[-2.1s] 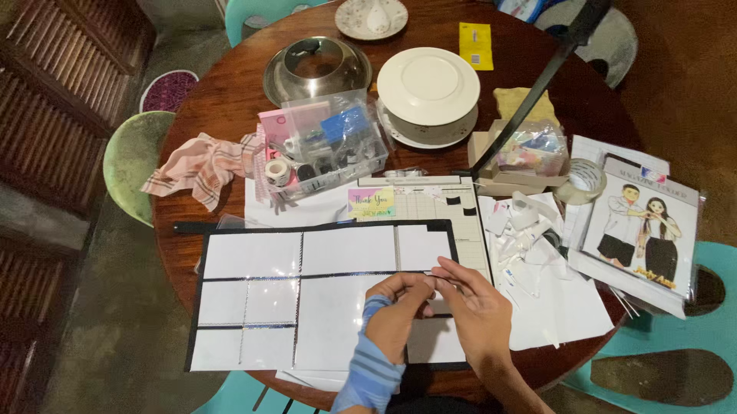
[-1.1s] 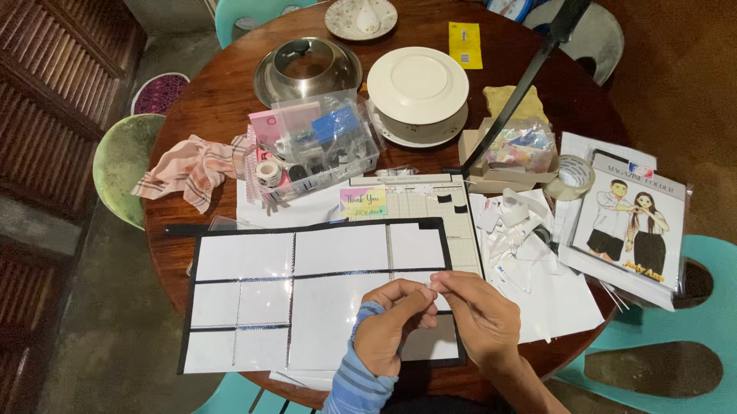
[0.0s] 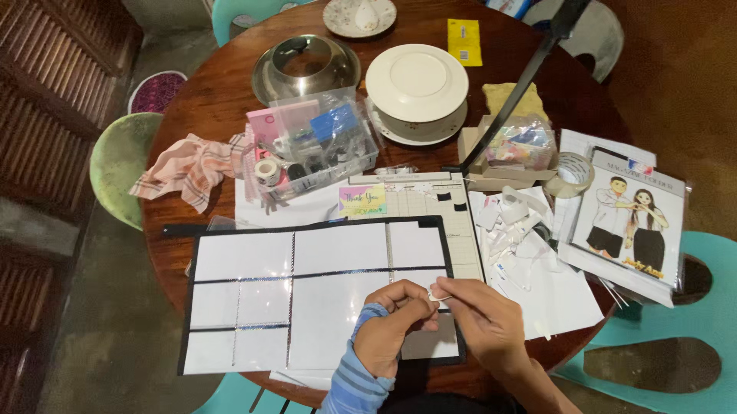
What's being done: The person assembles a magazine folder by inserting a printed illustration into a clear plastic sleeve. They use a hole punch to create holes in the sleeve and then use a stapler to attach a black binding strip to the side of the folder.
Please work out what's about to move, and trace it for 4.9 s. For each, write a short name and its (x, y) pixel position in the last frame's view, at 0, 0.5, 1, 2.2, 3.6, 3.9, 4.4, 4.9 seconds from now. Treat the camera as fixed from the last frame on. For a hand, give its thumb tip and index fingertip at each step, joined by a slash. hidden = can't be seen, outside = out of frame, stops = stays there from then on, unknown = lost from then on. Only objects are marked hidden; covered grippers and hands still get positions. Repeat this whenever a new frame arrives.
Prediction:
black-edged laminated magazine folder: (319, 296) (319, 296) (319, 296) (319, 282) stops
small black adhesive velcro square: (432, 294) (465, 303) (461, 299) (451, 331) hidden hidden hidden hidden
left hand: (425, 304)/(429, 306) (466, 308)/(463, 312) (454, 295)/(452, 306) (454, 325)/(446, 308) (455, 318)/(454, 309) (456, 319)/(457, 309) (452, 324)/(457, 310) (449, 312)/(446, 295)
right hand: (449, 301)/(442, 279) (485, 288)/(483, 272) (483, 304)/(471, 276) (479, 329)/(470, 329) (463, 334)/(460, 333) (465, 334)/(461, 335) (463, 334)/(459, 342) (462, 336)/(457, 340)

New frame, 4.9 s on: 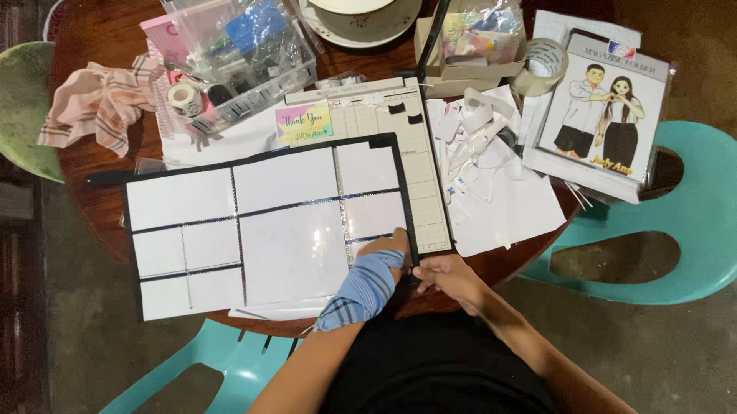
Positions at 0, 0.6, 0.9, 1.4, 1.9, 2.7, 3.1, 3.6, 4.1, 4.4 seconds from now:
black-edged laminated magazine folder: (268, 227) (274, 235) (272, 242) (269, 232) stops
small black adhesive velcro square: (415, 118) (415, 118) (415, 118) (401, 131) (390, 141) (364, 134) (365, 135) (363, 139) (370, 136) (367, 129)
left hand: (400, 251)/(397, 234) (372, 228)/(369, 228) (408, 145)/(405, 139) (412, 149)/(414, 141) (393, 164)/(385, 153) (360, 140)/(354, 156) (359, 141)/(354, 156) (348, 131)/(347, 153) (365, 139)/(351, 154) (366, 133)/(353, 151)
right hand: (415, 273)/(412, 275) (401, 270)/(401, 271) (403, 275)/(401, 273) (450, 219)/(442, 211) (411, 153)/(401, 152) (372, 146)/(383, 137) (372, 142)/(382, 129) (381, 134)/(387, 130) (381, 137)/(387, 135) (391, 124)/(394, 123)

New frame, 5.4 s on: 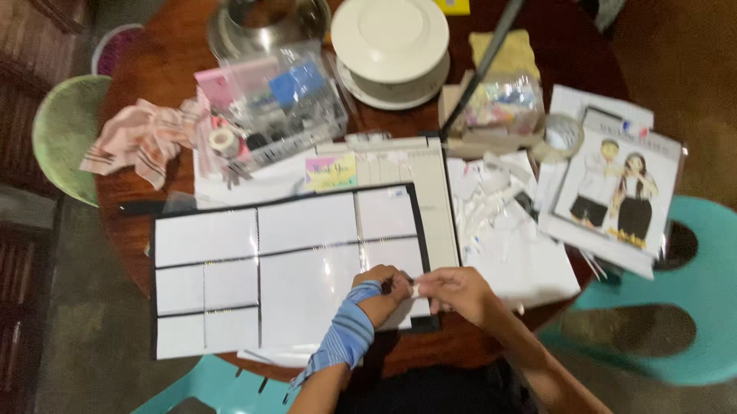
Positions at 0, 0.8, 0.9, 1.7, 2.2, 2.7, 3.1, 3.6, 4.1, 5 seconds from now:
small black adhesive velcro square: (413, 289) (421, 316) (421, 315) (415, 314) (418, 320) hidden hidden hidden hidden (423, 317)
left hand: (404, 291)/(402, 291) (415, 310)/(413, 315) (416, 310)/(413, 314) (404, 298)/(393, 302) (414, 312)/(398, 312) (419, 320)/(411, 325) (422, 317)/(412, 322) (422, 319)/(414, 320) (425, 319)/(415, 313) (400, 237)/(404, 238)
right hand: (430, 287)/(422, 286) (429, 317)/(423, 315) (426, 317)/(423, 315) (426, 315)/(423, 317) (419, 316)/(414, 321) (428, 330)/(415, 324) (422, 331)/(410, 319) (424, 331)/(413, 321) (428, 331)/(411, 322) (474, 233)/(479, 217)

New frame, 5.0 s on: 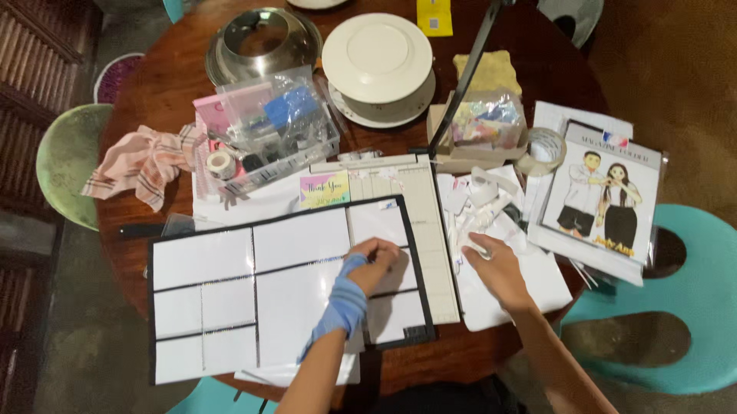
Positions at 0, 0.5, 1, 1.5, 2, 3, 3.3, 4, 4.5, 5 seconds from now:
black-edged laminated magazine folder: (286, 290) (286, 290) (293, 283) (291, 289) (289, 293) (306, 292) (297, 290) (384, 293) (403, 268) (389, 258)
left hand: (393, 254)/(397, 256) (393, 200)/(394, 194) (397, 208)/(397, 201) (420, 229)/(403, 215) (394, 208)/(388, 208) (223, 357)/(217, 355) (187, 364)/(185, 362) (359, 355)/(354, 324) (306, 262)/(304, 249) (298, 248)/(303, 249)
right hand: (465, 249)/(470, 233) (408, 239)/(416, 224) (411, 231)/(409, 218) (411, 230)/(413, 225) (412, 237)/(411, 223) (485, 264)/(485, 256) (402, 333)/(394, 324) (406, 352)/(418, 326) (447, 283)/(450, 270) (436, 240)/(435, 229)

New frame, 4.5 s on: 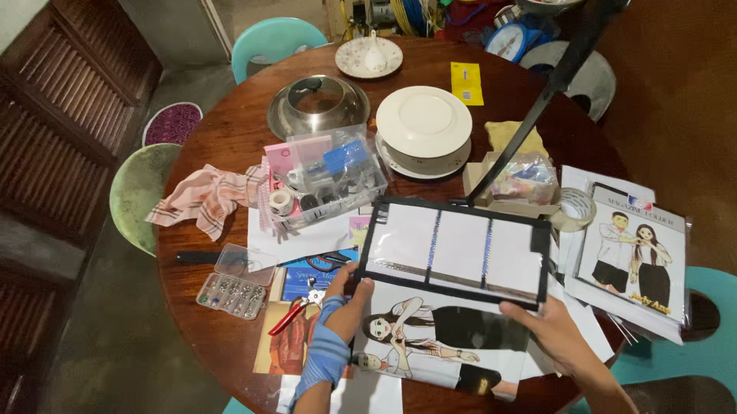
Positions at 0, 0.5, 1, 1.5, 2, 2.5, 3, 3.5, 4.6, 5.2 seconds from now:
black-edged laminated magazine folder: (449, 297) (434, 286) (421, 281) (423, 278) (425, 280) (429, 268) (418, 245) (447, 188) (446, 304) (433, 307)
left hand: (369, 281)/(365, 269) (360, 267)/(361, 270) (359, 254)/(355, 258) (354, 250)/(351, 251) (358, 259)/(353, 264) (380, 352)/(387, 311) (378, 281)/(385, 265) (365, 179)/(383, 158) (395, 243)/(393, 230) (426, 240)/(425, 231)
right hand: (505, 308)/(503, 297) (490, 266)/(485, 258) (463, 252)/(471, 241) (462, 250)/(478, 235) (448, 257)/(463, 228) (415, 347)/(397, 305) (426, 291)/(402, 250) (427, 174)/(424, 170) (446, 233)/(444, 233) (465, 232)/(461, 230)

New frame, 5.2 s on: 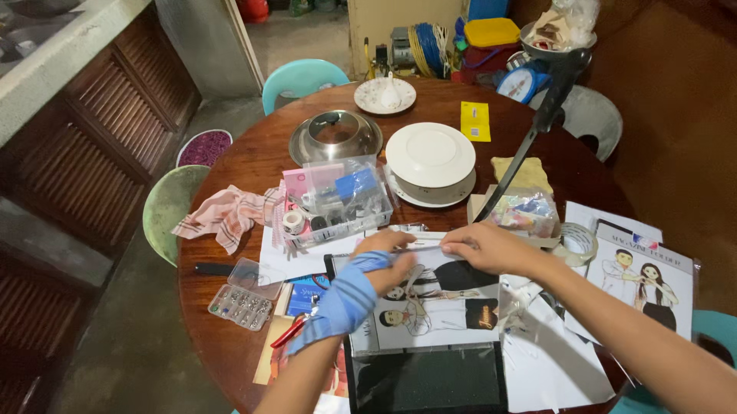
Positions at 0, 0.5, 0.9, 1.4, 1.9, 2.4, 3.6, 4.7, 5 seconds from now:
black-edged laminated magazine folder: (420, 325) (420, 325) (425, 327) (422, 323) (438, 238) (415, 372) (432, 307) (416, 293) (420, 294)
left hand: (408, 255)/(409, 246) (416, 256)/(414, 255) (394, 258)/(390, 238) (346, 254)/(346, 261) (323, 216)/(324, 218) (343, 368)/(344, 362) (355, 297)/(353, 293) (358, 274)/(356, 251) (396, 295)/(389, 264)
right hand: (447, 251)/(446, 250) (475, 253)/(467, 255) (480, 249)/(492, 263) (486, 236)/(474, 241) (561, 220)/(556, 217) (520, 404)/(519, 375) (499, 286)/(493, 283) (464, 313)/(482, 300) (475, 314)/(488, 302)

